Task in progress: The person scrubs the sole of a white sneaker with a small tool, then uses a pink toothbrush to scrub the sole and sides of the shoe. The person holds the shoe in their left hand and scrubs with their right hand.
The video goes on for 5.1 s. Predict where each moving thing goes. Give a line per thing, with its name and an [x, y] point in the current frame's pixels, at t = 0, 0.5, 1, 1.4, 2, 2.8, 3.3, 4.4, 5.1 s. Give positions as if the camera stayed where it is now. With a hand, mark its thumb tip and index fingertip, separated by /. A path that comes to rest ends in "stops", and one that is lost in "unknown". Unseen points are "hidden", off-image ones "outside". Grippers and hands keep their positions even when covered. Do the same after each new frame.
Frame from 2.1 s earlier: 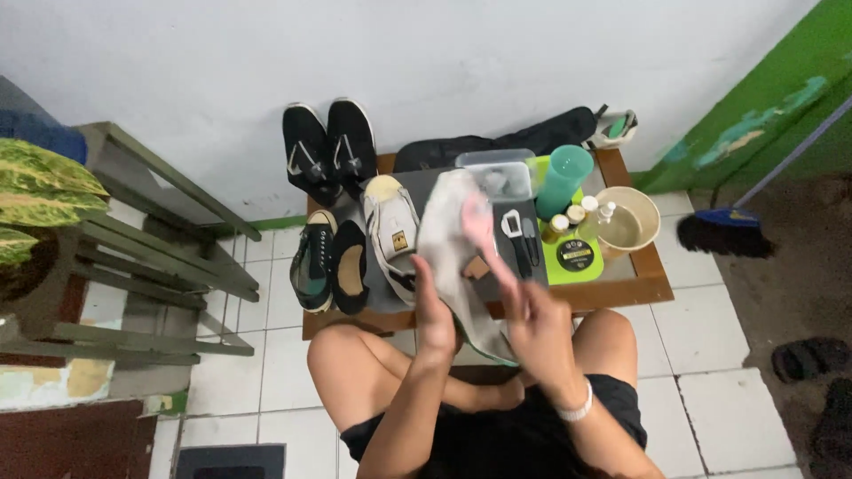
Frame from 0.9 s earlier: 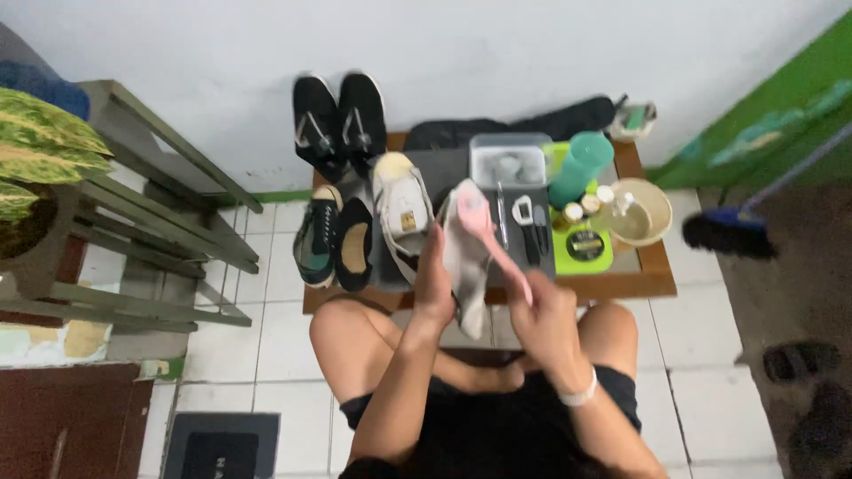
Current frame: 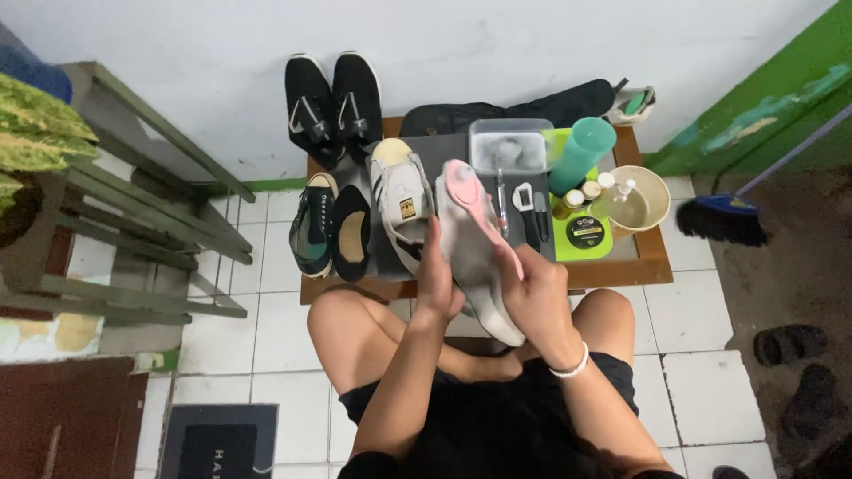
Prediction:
white-grey shoe insole: [473, 258] [448, 241] [451, 244] [445, 252] [437, 240] [458, 249] [441, 248] [412, 230] [413, 233]
pink scrubbing brush: [483, 220] [458, 255] [461, 260] [468, 257] [457, 232] [469, 229] [453, 240] [455, 266] [449, 289]
left hand: [430, 214]/[458, 205] [409, 200]/[442, 183] [410, 216]/[443, 201] [407, 208]/[432, 199] [395, 209]/[419, 191] [424, 213]/[454, 198] [402, 219]/[442, 204] [365, 216]/[405, 182] [360, 225]/[406, 197]
right hand: [500, 250]/[507, 281] [476, 282]/[489, 317] [479, 289]/[491, 318] [491, 285]/[502, 312] [477, 264]/[493, 301] [486, 259]/[504, 288] [477, 265]/[491, 300] [479, 295]/[489, 312] [471, 314]/[468, 320]

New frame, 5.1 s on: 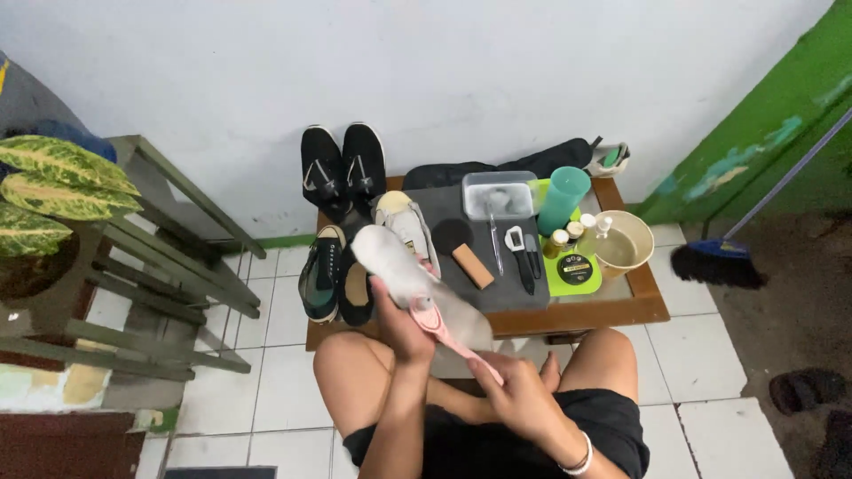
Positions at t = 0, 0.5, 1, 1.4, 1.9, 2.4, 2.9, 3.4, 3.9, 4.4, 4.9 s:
white-grey shoe insole: [419, 289] [430, 300] [438, 307] [432, 301] [440, 299] [442, 303] [437, 309] [450, 320] [435, 319] [447, 320] [463, 333]
pink scrubbing brush: [453, 342] [460, 322] [458, 329] [468, 333] [456, 328] [462, 333] [460, 338] [459, 319] [460, 332] [464, 327] [467, 320]
left hand: [372, 281]/[413, 257] [402, 297]/[448, 278] [402, 297]/[438, 280] [387, 285]/[432, 272] [402, 291]/[444, 272] [404, 295]/[455, 284] [397, 292]/[425, 282] [422, 303]/[462, 298] [398, 300]/[440, 293] [418, 301]/[450, 293] [436, 311]/[461, 296]
right hand: [473, 366]/[471, 373] [483, 351]/[491, 366] [478, 357]/[489, 383] [489, 358]/[497, 376] [471, 354]/[475, 379] [482, 364]/[484, 381] [481, 374]/[486, 385] [481, 352]/[490, 363] [482, 363]/[492, 374] [487, 361]/[494, 363] [489, 352]/[498, 359]

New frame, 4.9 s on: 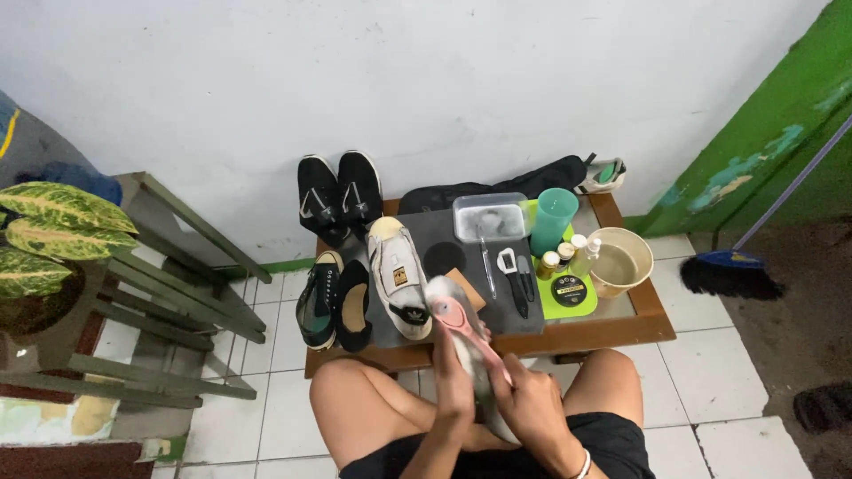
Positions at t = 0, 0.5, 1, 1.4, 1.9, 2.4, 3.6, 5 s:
white-grey shoe insole: [469, 353] [449, 339] [486, 353] [459, 339] [439, 333] [473, 345] [457, 343] [460, 353]
pink scrubbing brush: [473, 338] [474, 348] [491, 334] [468, 347] [464, 359] [476, 343] [466, 343] [463, 345]
left hand: [441, 331]/[465, 314] [418, 319]/[453, 307] [459, 330]/[496, 331] [432, 332]/[466, 320] [402, 320]/[448, 314] [451, 337]/[478, 317] [425, 322]/[452, 299] [429, 332]/[462, 318]
right hand: [497, 370]/[506, 377] [497, 379]/[506, 386] [510, 367]/[514, 375] [486, 382]/[494, 404] [484, 390]/[490, 417] [492, 379]/[496, 394] [485, 372]/[489, 386] [481, 375]/[492, 396]

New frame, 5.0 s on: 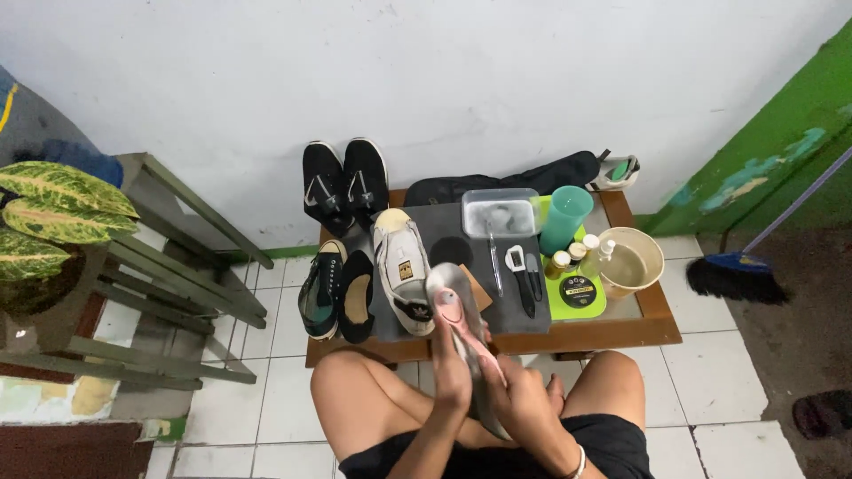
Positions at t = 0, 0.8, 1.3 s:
white-grey shoe insole: [466, 343] [453, 330] [463, 332]
left hand: [436, 320]/[469, 308] [422, 315]/[442, 301] [444, 325]/[461, 305]
right hand: [485, 366]/[495, 387] [495, 382]/[502, 399] [495, 378]/[506, 385]

